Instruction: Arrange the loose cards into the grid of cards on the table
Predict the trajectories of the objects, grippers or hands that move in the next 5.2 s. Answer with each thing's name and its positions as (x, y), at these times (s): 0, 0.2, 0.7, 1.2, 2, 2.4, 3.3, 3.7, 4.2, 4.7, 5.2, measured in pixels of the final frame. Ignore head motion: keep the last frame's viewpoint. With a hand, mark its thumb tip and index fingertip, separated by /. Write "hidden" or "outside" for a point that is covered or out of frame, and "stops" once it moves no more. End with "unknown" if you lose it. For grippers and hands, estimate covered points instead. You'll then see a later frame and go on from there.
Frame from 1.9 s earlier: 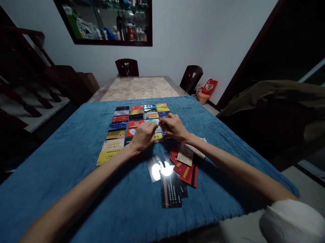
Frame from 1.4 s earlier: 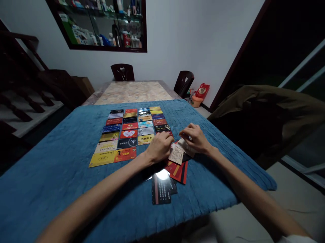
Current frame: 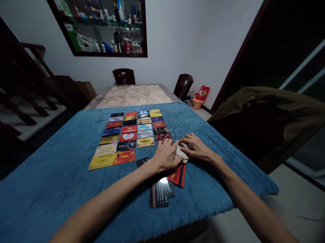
black card with gold pattern: hidden hidden (180, 145) (176, 143) (177, 141) (176, 138) (167, 126) (164, 127) (162, 131) stops
left hand: (182, 157)/(176, 150) (182, 157)/(176, 150) (177, 148)/(174, 150) (170, 140)/(171, 144) (168, 142)/(174, 137) (166, 138)/(173, 134) (159, 132)/(164, 122) (158, 131)/(160, 127) (156, 133)/(158, 132) stops
right hand: (180, 148)/(178, 146) (180, 148)/(178, 147) (181, 145)/(177, 144) (184, 142)/(180, 140) (182, 143)/(180, 135) (182, 141)/(180, 132) (173, 131)/(169, 120) (169, 130)/(167, 124) (167, 133)/(164, 130) stops

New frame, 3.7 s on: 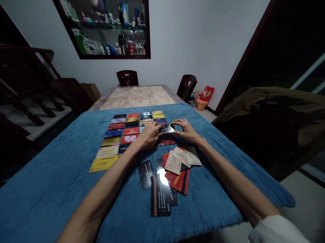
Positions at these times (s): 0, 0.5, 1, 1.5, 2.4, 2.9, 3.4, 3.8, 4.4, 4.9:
black card with gold pattern: (167, 129) (165, 133) (165, 133) (165, 132) (167, 133) (163, 135) stops
black card with white lettering: (160, 196) (160, 196) (160, 196) (160, 196) (160, 196) (160, 196) (154, 182) (151, 175) (149, 172) (148, 173)
left hand: (160, 133)/(162, 129) (159, 136)/(161, 134) (160, 136)/(161, 136) (159, 136)/(161, 135) (163, 136)/(164, 135) (164, 182)/(162, 162) (157, 182)/(152, 160) (151, 173)/(142, 162) (152, 181)/(145, 169) (151, 182)/(146, 173)
right hand: (171, 132)/(169, 126) (170, 136)/(167, 132) (170, 135)/(167, 133) (170, 134)/(167, 133) (171, 136)/(169, 134) (165, 144)/(163, 144) (160, 156)/(156, 156) (154, 179)/(146, 174) (153, 178)/(147, 168) (153, 179)/(150, 169)

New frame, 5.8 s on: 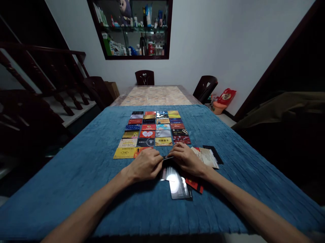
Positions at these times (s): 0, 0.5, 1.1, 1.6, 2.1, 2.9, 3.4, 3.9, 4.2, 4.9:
black card with white lettering: (167, 160) (165, 151) (165, 151) (169, 154) (169, 155) (165, 150) (165, 150) (166, 150) (167, 151) (161, 141)
left hand: (161, 162)/(160, 166) (156, 154)/(164, 151) (155, 151)/(159, 152) (161, 155)/(163, 157) (156, 153)/(162, 142) (154, 149)/(160, 146) (154, 149)/(159, 146) (159, 157)/(164, 142) (158, 158)/(163, 145) (152, 148)/(159, 137)
right hand: (172, 157)/(166, 159) (174, 154)/(167, 148) (174, 154)/(169, 145) (172, 155)/(169, 156) (176, 149)/(171, 150) (173, 153)/(168, 144) (173, 153)/(168, 142) (174, 154)/(170, 143) (174, 157)/(169, 145) (170, 149)/(165, 138)

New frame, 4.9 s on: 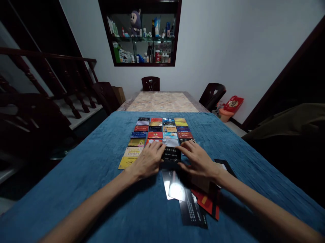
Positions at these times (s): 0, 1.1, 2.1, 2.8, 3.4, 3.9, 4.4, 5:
black card with white lettering: (172, 154) (145, 119) stops
left hand: (159, 159)/(168, 148) (140, 123)/(144, 118) (140, 121)/(144, 120) (140, 120)/(144, 119) (145, 119)/(145, 122) (159, 131)/(158, 135) (181, 151)/(180, 157) (204, 193)/(203, 185)
right hand: (179, 161)/(174, 149) (150, 123)/(148, 118) (150, 121)/(147, 119) (150, 121)/(148, 119) (154, 119)/(152, 120) (163, 130)/(162, 131) (189, 145)/(185, 146) (194, 155)/(191, 156)

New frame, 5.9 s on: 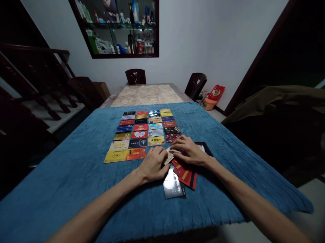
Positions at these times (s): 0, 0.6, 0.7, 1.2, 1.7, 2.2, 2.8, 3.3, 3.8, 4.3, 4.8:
beige card: (169, 157) (169, 152) (169, 150) (169, 144) (170, 143) (166, 141) (166, 145) (165, 147) (168, 152) (167, 149) (164, 146)
left hand: (168, 163)/(167, 161) (163, 155)/(164, 158) (162, 152)/(164, 157) (158, 147)/(160, 150) (160, 147)/(161, 149) (159, 148)/(160, 149) (155, 148)/(160, 142) (158, 151)/(162, 150) (160, 155)/(164, 158) (158, 150)/(164, 148) (155, 148)/(161, 143)
right hand: (172, 153)/(169, 152) (174, 151)/(168, 150) (174, 150)/(169, 148) (175, 146)/(172, 146) (172, 148)/(166, 147) (175, 142)/(173, 142) (175, 144)/(171, 144) (174, 145)/(170, 145) (175, 148)/(170, 147) (174, 147)/(169, 144) (173, 148)/(167, 141)

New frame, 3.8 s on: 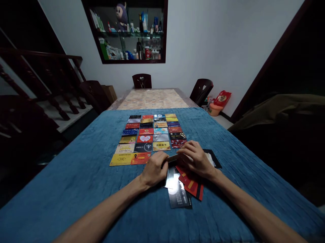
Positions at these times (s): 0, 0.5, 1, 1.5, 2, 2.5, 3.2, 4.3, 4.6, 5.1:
beige card: (173, 158) (172, 155) (169, 152) (169, 151) (169, 150) (163, 153) (135, 146) (126, 149) stops
left hand: (166, 161)/(169, 164) (164, 156)/(170, 154) (161, 153)/(167, 149) (160, 152)/(167, 146) (163, 154)/(167, 143) (152, 159)/(157, 145) (125, 149)/(132, 137) (118, 153)/(121, 152) stops
right hand: (181, 155)/(176, 154) (180, 154)/(175, 150) (179, 154)/(173, 147) (177, 154)/(173, 145) (178, 154)/(176, 145) (174, 157)/(170, 147) (143, 152)/(142, 141) (132, 154)/(133, 149) stops

